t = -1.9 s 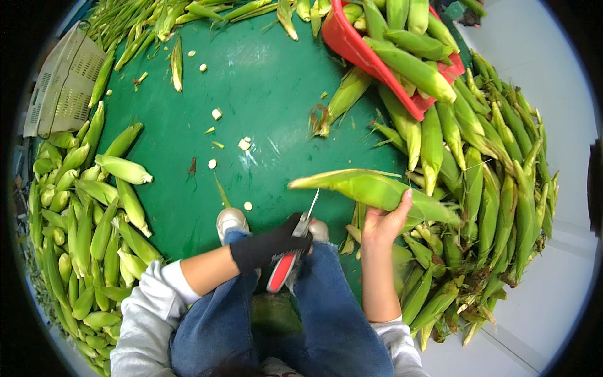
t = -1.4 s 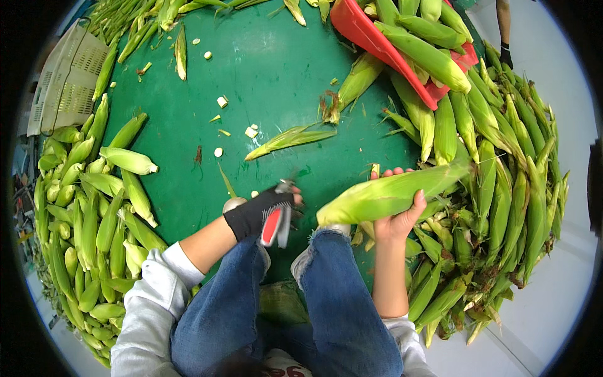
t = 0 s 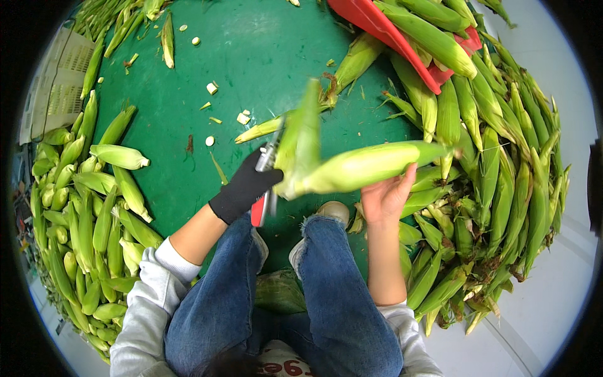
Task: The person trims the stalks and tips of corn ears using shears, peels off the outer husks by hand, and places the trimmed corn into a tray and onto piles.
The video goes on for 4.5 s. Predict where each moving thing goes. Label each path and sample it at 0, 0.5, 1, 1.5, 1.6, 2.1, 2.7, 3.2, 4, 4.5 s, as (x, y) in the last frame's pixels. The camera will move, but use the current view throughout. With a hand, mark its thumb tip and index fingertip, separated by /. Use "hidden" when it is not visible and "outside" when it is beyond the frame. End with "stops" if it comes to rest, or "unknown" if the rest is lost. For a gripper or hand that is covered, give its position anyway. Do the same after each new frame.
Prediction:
red-handled pruning shears: (267, 170) (300, 196) (310, 172) (277, 152) stops
green corn ear: (367, 167) (383, 168) (365, 157) (350, 168) (343, 171) (326, 168) (319, 154) (296, 166) (314, 205) (352, 225)
left hand: (284, 174)/(275, 155) (313, 204)/(321, 186) (305, 197)/(316, 142) (290, 173)/(286, 138) (320, 165)/(311, 145) (321, 141)/(305, 150) (307, 131)/(285, 140) (294, 73)/(299, 75) (290, 161)/(293, 183) (267, 256)/(258, 263)
right hand: (410, 164)/(392, 149) (410, 167)/(406, 155) (358, 178)/(372, 156) (337, 191)/(355, 159) (331, 194)/(349, 158) (318, 195)/(331, 147) (313, 196)/(324, 142) (298, 170)/(303, 144) (328, 200)/(321, 164) (419, 208)/(373, 181)

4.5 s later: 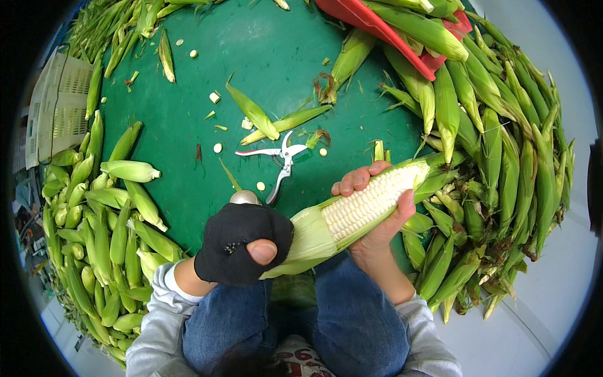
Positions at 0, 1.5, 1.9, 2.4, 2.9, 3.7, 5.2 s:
red-handled pruning shears: (284, 158) (284, 158) (284, 158) (284, 158) (284, 158) (284, 158) (332, 155)
green corn ear: (353, 212) (300, 191) (323, 176) (307, 166) (201, 219) hidden hidden
left hand: (274, 245)/(268, 255) (318, 119)/(315, 123) (313, 210)/(314, 165) (310, 204)/(298, 163) (217, 258)/(189, 228) (256, 197)/(241, 167) (340, 181)/(335, 130)
right hand: (418, 192)/(372, 171) (292, 177)/(297, 152) (355, 135)/(338, 134) (324, 155)/(329, 149) (351, 96)/(337, 78) (360, 221)/(360, 215) (392, 156)/(403, 140)

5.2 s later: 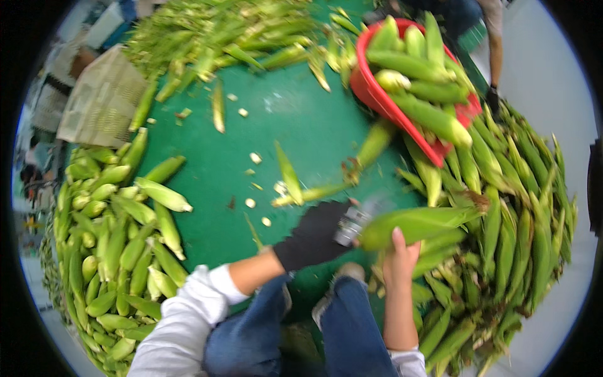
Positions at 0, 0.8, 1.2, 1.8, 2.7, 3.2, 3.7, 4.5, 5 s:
red-handled pruning shears: (351, 226) (310, 255) (329, 246) (331, 222) (331, 205) (310, 196) (318, 191) (276, 184) (212, 252)
green corn ear: (415, 226) (407, 245) (401, 236) (376, 243) (361, 229) (346, 239) (349, 223) (321, 226) (227, 249)
left hand: (353, 248)/(355, 207) (324, 245)/(327, 246) (332, 268)/(327, 230) (342, 234)/(339, 211) (344, 212)/(347, 194) (328, 220)/(332, 192) (332, 200)/(333, 184) (282, 164)/(289, 162) (209, 273)/(205, 236)
right hand: (399, 232)/(410, 219) (419, 248)/(413, 228) (393, 243)/(403, 226) (365, 262)/(382, 237) (334, 252)/(348, 219) (331, 263)/(350, 218) (334, 249)/(359, 209) (316, 245)/(339, 216) (363, 264)/(358, 259)

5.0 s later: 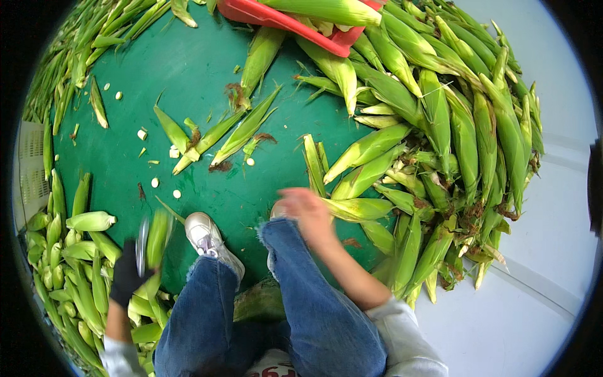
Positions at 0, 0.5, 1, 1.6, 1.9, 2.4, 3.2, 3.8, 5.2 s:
red-handled pruning shears: (142, 253) (126, 267) (215, 178) (245, 206) (251, 196) (222, 197) (262, 175) (197, 176) (234, 203)
green corn ear: (360, 209) (344, 209) (330, 162) (325, 163) (349, 155) (343, 158) (299, 159) (224, 160) hidden
green corn ear: (369, 148) (369, 148) (369, 148) (369, 148) (369, 148) (369, 148) (369, 148) (369, 148) (322, 172)
left hand: (153, 274)/(132, 239) (139, 277)/(119, 253) (241, 189)/(230, 158) (255, 216)/(254, 201) (267, 211)/(244, 172) (217, 180)/(226, 178) (258, 192)/(259, 136) (221, 207)/(201, 149) (246, 206)/(247, 190)
right hand: (289, 200)/(284, 195) (369, 203)/(355, 201) (399, 169)/(384, 136) (353, 168)/(362, 140) (364, 148)/(380, 130) (394, 143)/(372, 128) (308, 181)/(318, 146) (228, 179)/(231, 153) (334, 168)/(344, 148)

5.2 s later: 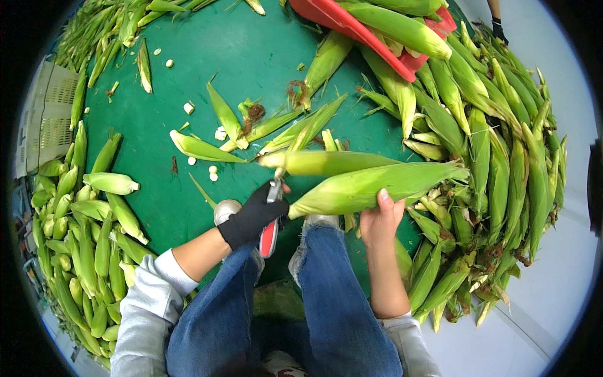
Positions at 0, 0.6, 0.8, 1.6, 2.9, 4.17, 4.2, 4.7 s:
red-handled pruning shears: (273, 200) (301, 227) (294, 213) (85, 236) (303, 215) (306, 226) (301, 229) (299, 186)
green corn ear: (375, 188) (374, 184) (363, 166) (41, 177) hidden hidden hidden hidden
green corn ear: (416, 195) (416, 195) (416, 195) hidden (410, 168) (404, 181) (399, 180) (345, 176)
left hand: (286, 205)/(288, 189) (316, 250)/(312, 207) (302, 229)/(300, 192) (64, 213)/(70, 190) (313, 236)/(315, 188) (314, 230)/(323, 214) (315, 231)/(323, 216) (299, 209)/(306, 155)
right hand: (385, 185)/(393, 168) (424, 170)/(385, 148) (396, 159)/(370, 141) (378, 182)/(367, 176) (398, 161)/(405, 148) (420, 180)/(402, 160) (421, 178)/(402, 157) (347, 203)/(369, 171)

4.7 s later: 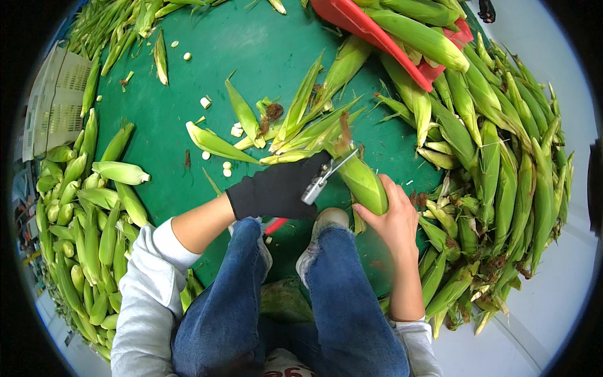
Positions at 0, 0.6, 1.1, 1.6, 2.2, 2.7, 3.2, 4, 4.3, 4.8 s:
red-handled pruning shears: (315, 188) (298, 152) (286, 153) (273, 135) (283, 156) (284, 160) (296, 169) (284, 207) (247, 208) (190, 209)
green corn ear: (361, 181) (339, 184) (331, 171) (320, 176) (343, 164) (329, 189) (350, 185) (324, 211) hidden hidden
green corn ear: (489, 165) (489, 165) (489, 165) (489, 165) (489, 165) (489, 165) (489, 165) (489, 165) (489, 165) (473, 189)
left hand: (313, 210)/(323, 159) (314, 166)/(306, 138) (297, 155)/(303, 132) (302, 161)/(296, 120) (290, 154)/(306, 138) (302, 195)/(299, 137) (310, 187)/(318, 159) (284, 241)/(286, 195) (129, 315)/(120, 290) (198, 229)/(194, 191)
right hand: (359, 207)/(382, 178) (336, 207)/(361, 175) (303, 197)/(316, 159) (323, 204)/(334, 160) (309, 194)/(327, 143) (330, 203)/(333, 161) (331, 180)/(334, 150) (392, 164)/(386, 154) (449, 191)/(457, 185) (468, 241)/(492, 220)

